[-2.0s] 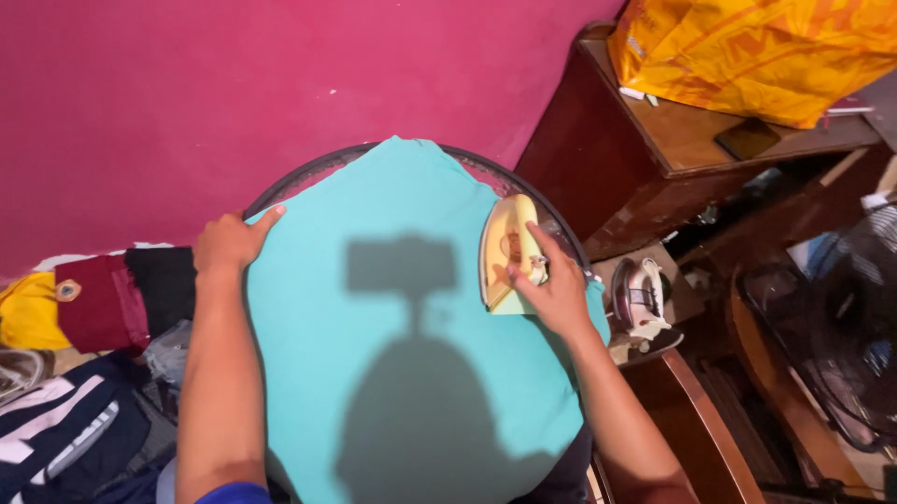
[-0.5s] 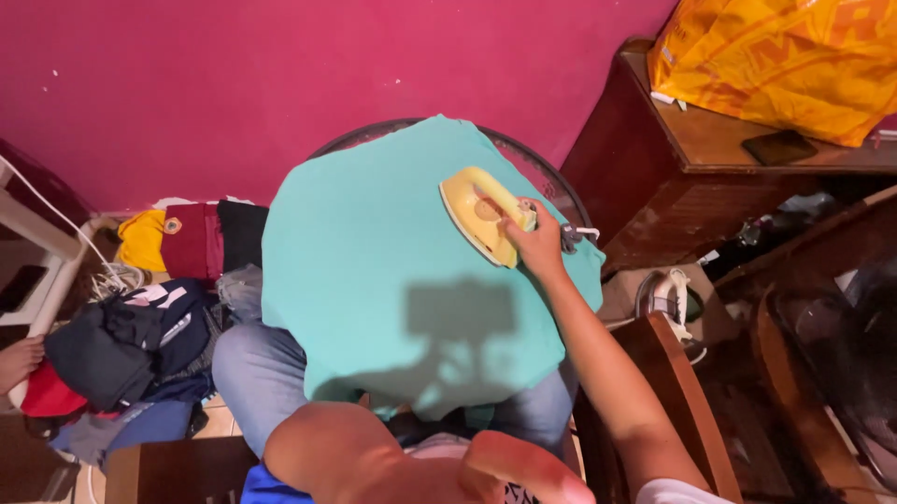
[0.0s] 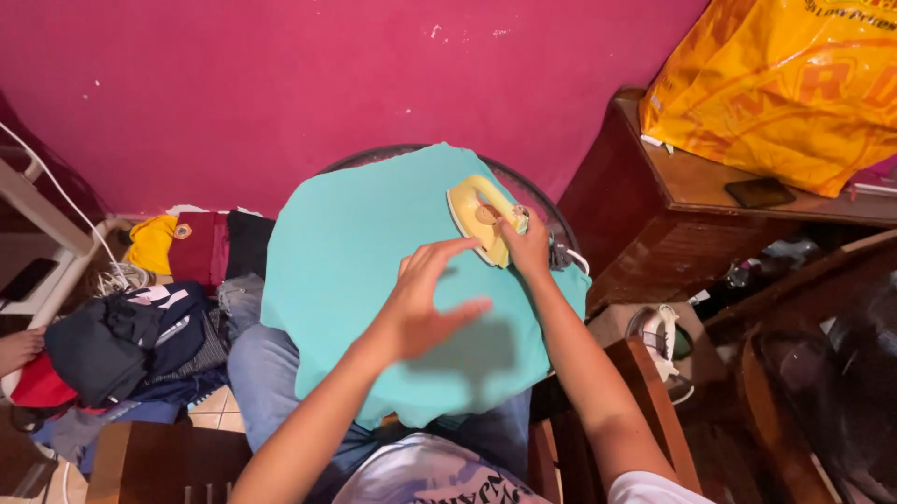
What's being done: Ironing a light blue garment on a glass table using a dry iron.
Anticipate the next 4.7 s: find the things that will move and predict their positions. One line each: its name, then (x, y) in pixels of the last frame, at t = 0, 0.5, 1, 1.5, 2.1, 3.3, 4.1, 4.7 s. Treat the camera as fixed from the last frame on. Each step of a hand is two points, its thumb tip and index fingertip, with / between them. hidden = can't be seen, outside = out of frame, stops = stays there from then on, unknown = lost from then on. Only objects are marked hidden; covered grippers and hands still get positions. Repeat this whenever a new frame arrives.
black smartphone: (758, 192) (758, 192) (758, 192) (724, 181) (724, 171) (725, 178) (706, 173) (704, 173)
left hand: (487, 310)/(476, 252) (485, 243)/(451, 202) (490, 268)/(490, 224) (493, 263)/(491, 221) (492, 271)/(492, 222) (481, 257)/(469, 213) stops
right hand: (502, 219)/(511, 210) (677, 162)/(706, 165) (712, 199)/(736, 198) (714, 177)/(735, 186) (704, 170)/(724, 175) (712, 175)/(737, 182) (730, 181)/(719, 185) (687, 187)/(729, 188)

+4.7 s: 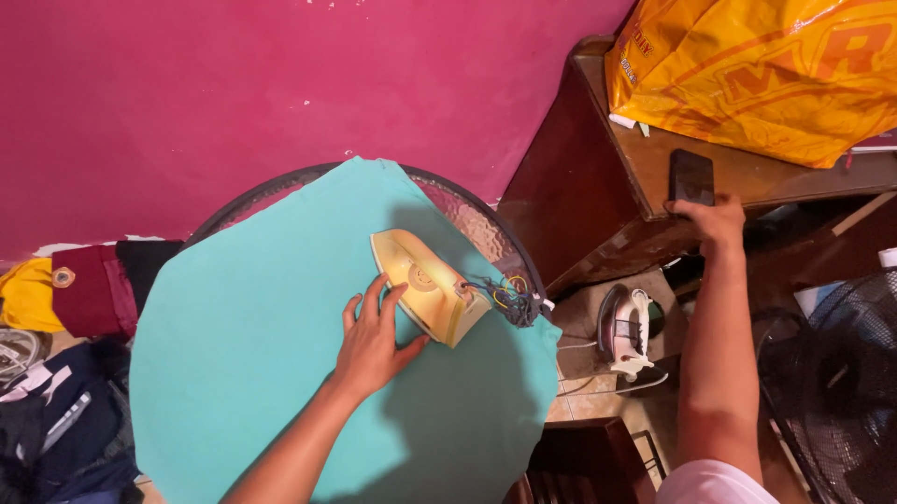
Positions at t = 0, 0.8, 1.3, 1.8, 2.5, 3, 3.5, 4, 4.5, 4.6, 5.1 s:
yellow dry iron: (426, 287) (408, 298) (412, 325) (392, 303) (432, 289) (417, 241) (388, 233) (373, 210) (373, 234) (375, 217) (389, 226)
left hand: (428, 338)/(404, 288) (422, 298)/(410, 297) (422, 308)/(401, 320) (402, 283)/(385, 302) (439, 267)/(427, 274) (346, 312)/(315, 285) (327, 258)/(292, 234) (295, 251)/(255, 232) (289, 258)/(264, 238) stops
right hand: (671, 200)/(719, 193) (674, 203)/(722, 171) (673, 202)/(724, 170) (673, 204)/(725, 171) (508, 255)/(516, 215) (420, 239)/(436, 208) (398, 227)/(404, 192) (378, 214)/(386, 180) (383, 228)/(386, 193) (380, 218)/(387, 184) (391, 227)/(404, 193)

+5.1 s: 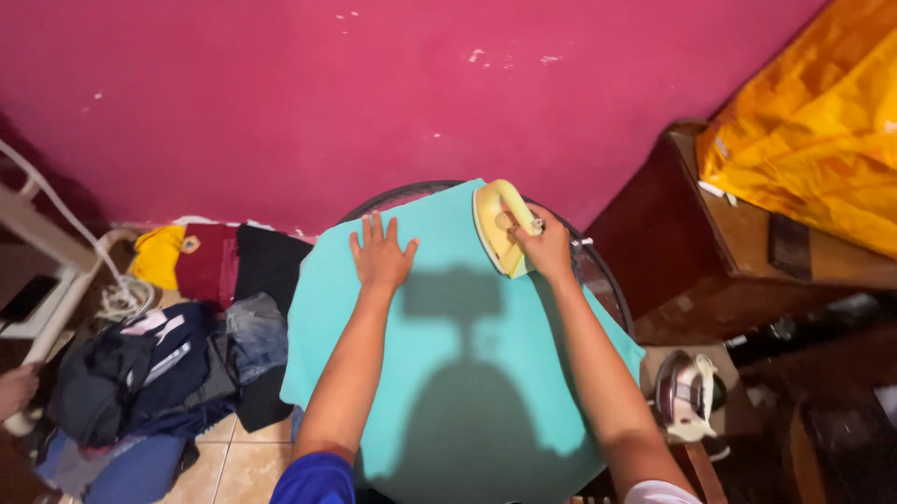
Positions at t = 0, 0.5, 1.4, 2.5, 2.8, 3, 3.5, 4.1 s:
yellow dry iron: (506, 228) (544, 274) (528, 251) (532, 256) (554, 292) (576, 335) (554, 280) (563, 300)
left hand: (415, 240)/(393, 221) (417, 243)/(394, 224) (417, 247)/(396, 225) (455, 268)/(448, 242) (440, 258)/(419, 231) stops
right hand: (509, 228)/(523, 204) (546, 265)/(565, 248) (532, 248)/(550, 228) (536, 252)/(555, 229) (552, 284)/(576, 266) (581, 340)/(606, 315) (561, 282)/(581, 256) (572, 304)/(590, 276)

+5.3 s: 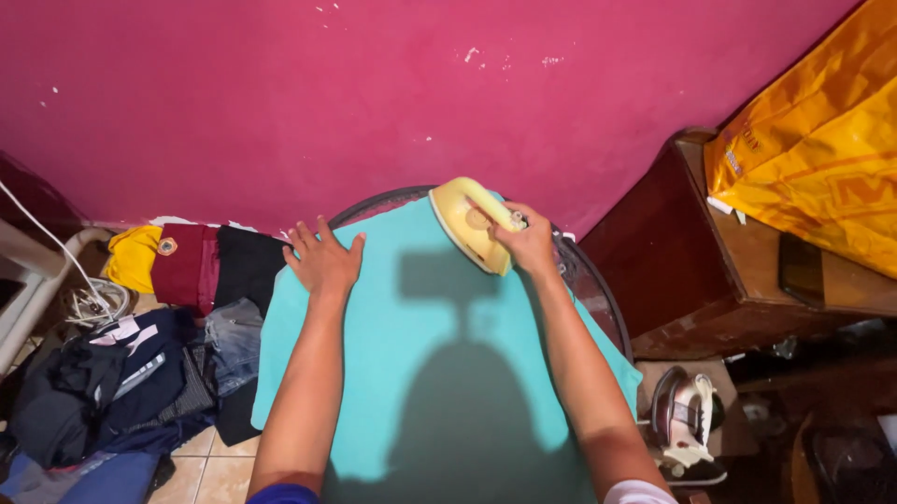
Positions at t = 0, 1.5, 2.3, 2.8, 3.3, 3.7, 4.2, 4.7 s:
yellow dry iron: (474, 224) (440, 246) (452, 227) (461, 258) (464, 231) (463, 231) (469, 222) (473, 223)
left hand: (361, 236)/(322, 220) (330, 227)/(303, 251) stops
right hand: (490, 231)/(500, 205) (462, 243)/(467, 218) (467, 231)/(474, 206) (486, 249)/(485, 224) (484, 232)/(490, 210) (485, 233)/(492, 210) (487, 222)/(494, 204) (488, 224)/(497, 201)

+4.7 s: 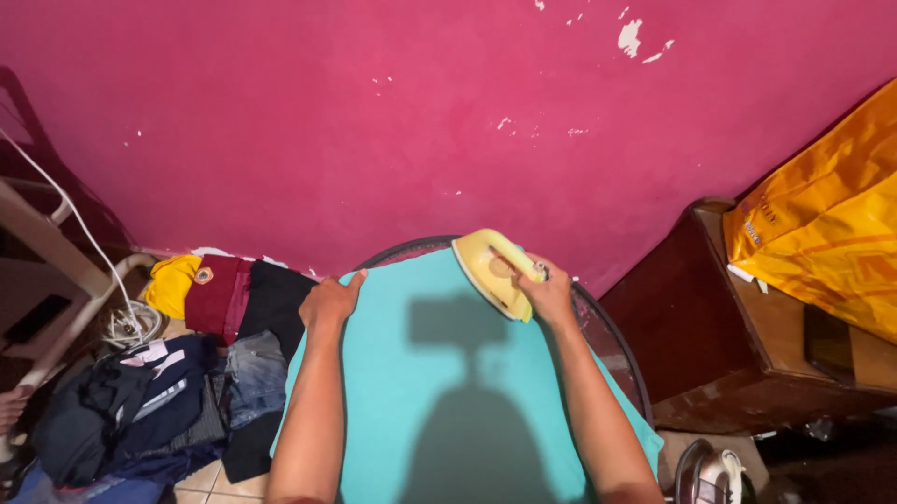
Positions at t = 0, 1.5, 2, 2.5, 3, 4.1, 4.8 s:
yellow dry iron: (498, 273) (478, 278) (484, 275) (515, 282) (599, 414) (594, 417) (577, 447)
left hand: (362, 270)/(336, 289) (360, 269)/(337, 288) (360, 271)/(333, 293) (362, 271)/(334, 289) (363, 274)/(337, 287) (361, 274)/(334, 288) (358, 290)/(342, 277)
right hand: (513, 275)/(522, 254) (500, 281)/(501, 258) (505, 279)/(513, 256) (532, 290)/(542, 275) (602, 434)/(626, 422) (598, 418)/(627, 398) (591, 466)/(612, 428)

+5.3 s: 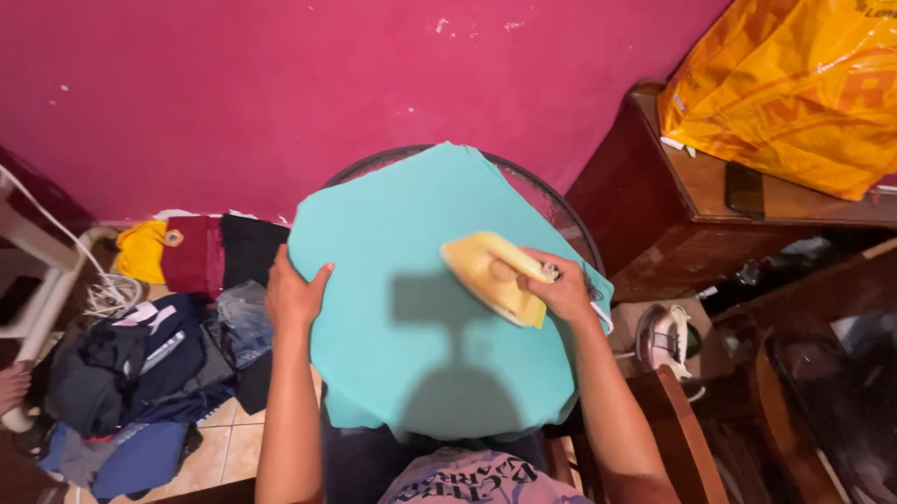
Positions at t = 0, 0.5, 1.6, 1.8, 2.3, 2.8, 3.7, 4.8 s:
yellow dry iron: (498, 277) (491, 268) (516, 269) (524, 283) (513, 254) (479, 220) (488, 217) (487, 217)
light blue garment: (443, 297) (443, 297) (444, 307) (440, 323) (445, 336) (445, 338) (440, 324) (439, 320)
left hand: (330, 266)/(283, 245) (325, 260)/(285, 246) (393, 428)/(383, 392) (392, 485)/(385, 441) outside/(373, 478) outside/(303, 486) (435, 164)/(416, 169) (418, 183)/(436, 152)
right hand: (517, 279)/(523, 247) (506, 269)/(514, 237) (534, 273)/(529, 252) (539, 290)/(540, 268) (520, 248)/(530, 234) (488, 221)/(493, 200) (496, 214)/(509, 197) (494, 217)/(506, 196)

